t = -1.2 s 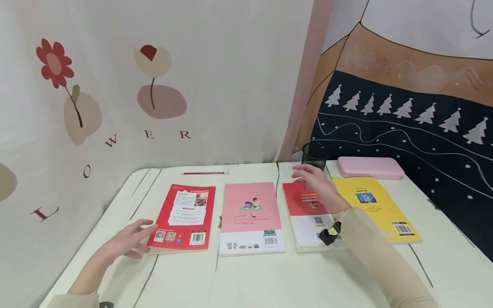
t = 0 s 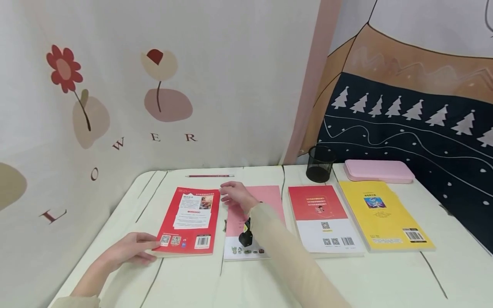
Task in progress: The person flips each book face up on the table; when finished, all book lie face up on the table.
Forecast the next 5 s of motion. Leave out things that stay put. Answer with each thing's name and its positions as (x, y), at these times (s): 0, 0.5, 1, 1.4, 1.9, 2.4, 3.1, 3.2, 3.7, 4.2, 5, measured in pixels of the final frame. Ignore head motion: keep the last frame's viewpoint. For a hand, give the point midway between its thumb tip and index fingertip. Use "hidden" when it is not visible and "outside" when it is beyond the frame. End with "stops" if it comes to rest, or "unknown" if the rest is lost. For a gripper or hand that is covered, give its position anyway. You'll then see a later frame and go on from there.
red storybook with illustrated cover: (190, 220) (190, 220) (191, 221) (190, 221) (190, 220) (192, 213) (198, 206) (198, 205) (198, 205) (195, 206) (195, 197)
left hand: (150, 244) (152, 246) (153, 247) (152, 248) (152, 247) (152, 243) (154, 230) (154, 229) (156, 230) (151, 232) (152, 229)
right hand: (213, 189) (207, 194) (210, 193) (209, 193) (209, 191) (214, 185) (225, 180) (225, 179) (223, 172) (219, 173) (219, 170)

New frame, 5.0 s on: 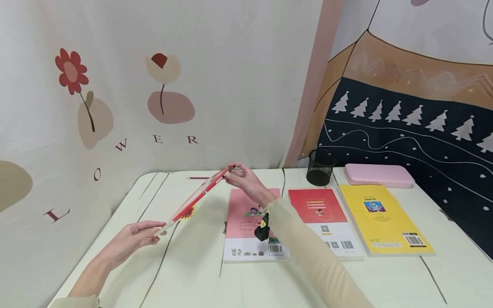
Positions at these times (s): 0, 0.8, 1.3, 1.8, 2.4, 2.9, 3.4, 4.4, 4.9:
red storybook with illustrated cover: (196, 198) (192, 198) (190, 195) (191, 196) (186, 188) (189, 190) (188, 211) (182, 224) (177, 225)
left hand: (153, 229) (156, 228) (150, 225) (146, 225) (145, 220) (151, 222) (134, 211) (132, 238) (132, 245)
right hand: (220, 172) (222, 168) (224, 171) (224, 175) (220, 195) (224, 196) (222, 202) (212, 196) (202, 197)

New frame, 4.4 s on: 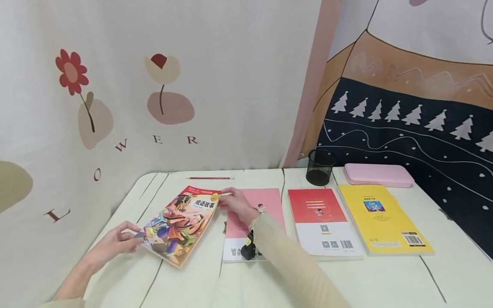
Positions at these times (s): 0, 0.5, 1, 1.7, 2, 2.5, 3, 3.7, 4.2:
red storybook with illustrated cover: (182, 223) (176, 224) (172, 223) stops
left hand: (132, 238) (132, 245) (129, 249) (128, 251) (135, 232) (171, 219) (202, 233) (216, 238) (221, 240)
right hand: (212, 196) (201, 197) (196, 196) (204, 188) (217, 182) (237, 183) (255, 190) (270, 188) (270, 189)

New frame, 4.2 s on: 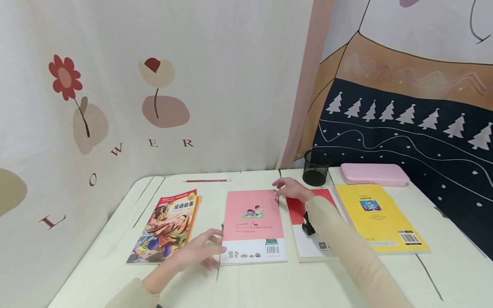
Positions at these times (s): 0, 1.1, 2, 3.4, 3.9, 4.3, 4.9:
pink book with white band: (253, 225) (253, 225) (253, 222) (254, 210) stops
left hand: (218, 242) (217, 246) (217, 244) (212, 237) (215, 231) (214, 231) (218, 238)
right hand: (267, 190) (267, 193) (266, 184) (274, 171) (275, 169) (274, 166) (272, 163)

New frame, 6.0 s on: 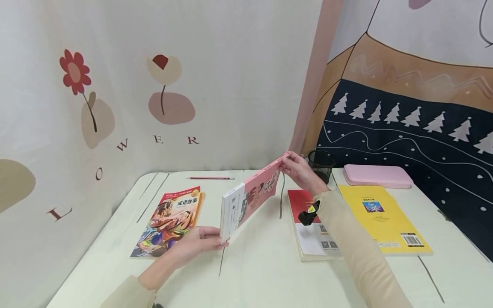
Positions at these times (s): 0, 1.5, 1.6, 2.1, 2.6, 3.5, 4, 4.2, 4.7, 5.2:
pink book with white band: (252, 197) (246, 198) (246, 198) (245, 202) (241, 204) (240, 213) (237, 219) stops
left hand: (217, 237) (204, 224) (203, 223) (203, 227) (199, 227) (211, 247) (214, 257) (216, 259) (217, 258) (209, 223)
right hand: (276, 157) (271, 170) (270, 172) (269, 181) (264, 182) (252, 183) (245, 186) (243, 186) (249, 183) (264, 180)

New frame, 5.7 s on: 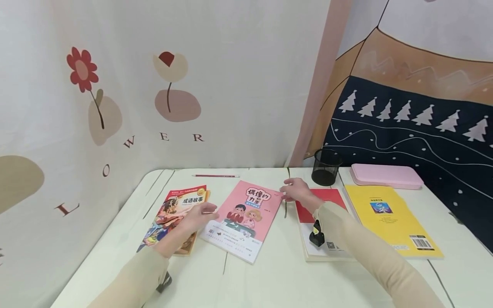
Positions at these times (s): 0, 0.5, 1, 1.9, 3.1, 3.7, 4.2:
left hand: (210, 211) (209, 213) (206, 226) (204, 247) (224, 232) (254, 233) (275, 243)
right hand: (276, 186) (273, 193) (268, 191) (261, 192) (280, 182) (302, 190) (324, 190)

